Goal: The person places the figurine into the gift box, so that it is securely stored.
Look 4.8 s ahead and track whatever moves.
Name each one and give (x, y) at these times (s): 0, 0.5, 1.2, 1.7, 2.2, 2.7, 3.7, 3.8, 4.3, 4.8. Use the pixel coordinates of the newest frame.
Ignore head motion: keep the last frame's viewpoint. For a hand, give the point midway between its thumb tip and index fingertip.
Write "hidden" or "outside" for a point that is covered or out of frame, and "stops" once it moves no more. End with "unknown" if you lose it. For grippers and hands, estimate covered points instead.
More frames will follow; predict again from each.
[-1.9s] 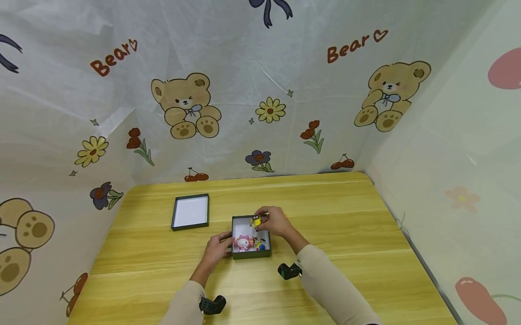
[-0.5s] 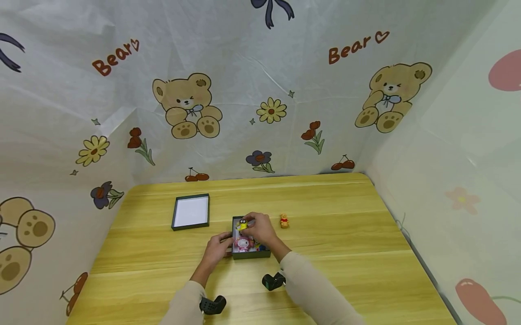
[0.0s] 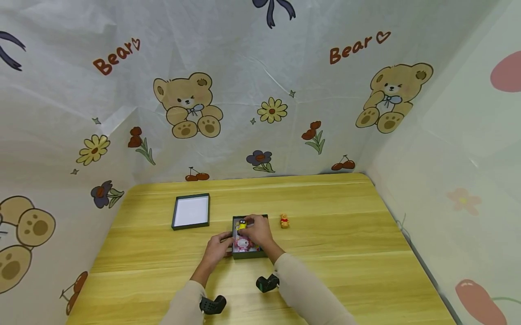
Winnie the Pooh figurine: (284, 221) (284, 221) (284, 221) (284, 221) (284, 221) (284, 220) (284, 221) (284, 220) (278, 219) (269, 218)
right hand: (244, 227) (244, 229) (243, 229) (249, 222) (270, 215) (286, 218) (287, 222) (286, 222) (280, 220) (272, 219)

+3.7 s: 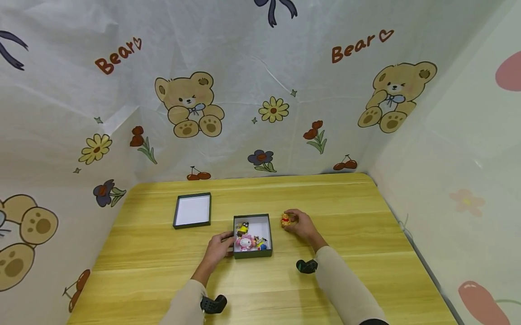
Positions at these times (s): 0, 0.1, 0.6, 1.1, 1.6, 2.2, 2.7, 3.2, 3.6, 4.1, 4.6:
Winnie the Pooh figurine: (286, 220) (286, 220) (279, 218) (271, 218) (261, 225) (256, 228) stops
right hand: (288, 222) (288, 222) (281, 219) (273, 218) (263, 226) (257, 230) stops

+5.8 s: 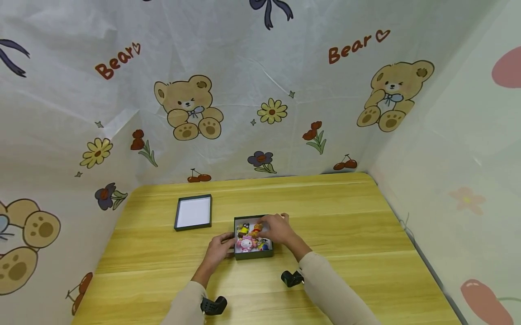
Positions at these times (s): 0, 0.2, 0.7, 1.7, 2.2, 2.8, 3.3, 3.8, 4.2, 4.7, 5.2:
dark green box lid with white lining: (194, 212) (194, 212) (194, 212) (194, 212) (194, 212) (193, 212) (193, 212) (196, 205) (207, 195) (224, 189) (237, 190)
left hand: (238, 237) (237, 236) (225, 232) (176, 209) (170, 214) (171, 212) (172, 212) (174, 207) (187, 197) (206, 191) (221, 193)
right hand: (259, 231) (260, 229) (261, 220) (218, 211) (214, 199) (216, 199) (216, 203) (215, 191) (227, 183) (246, 180) (260, 183)

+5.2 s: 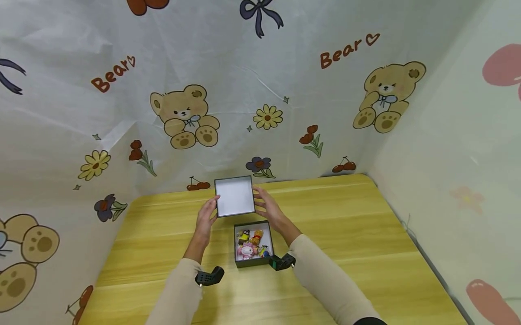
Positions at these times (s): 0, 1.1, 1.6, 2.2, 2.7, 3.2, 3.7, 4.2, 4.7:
dark green box lid with white lining: (234, 196) (250, 200) (251, 201) (253, 202) (252, 205) (250, 212) (251, 219) (251, 226) (251, 230)
left hand: (219, 199) (232, 201) (236, 204) (237, 203) (235, 206) (238, 213) (239, 223) (241, 234) (243, 241)
right hand: (258, 188) (280, 195) (277, 198) (276, 200) (275, 203) (272, 210) (272, 219) (271, 230) (270, 236)

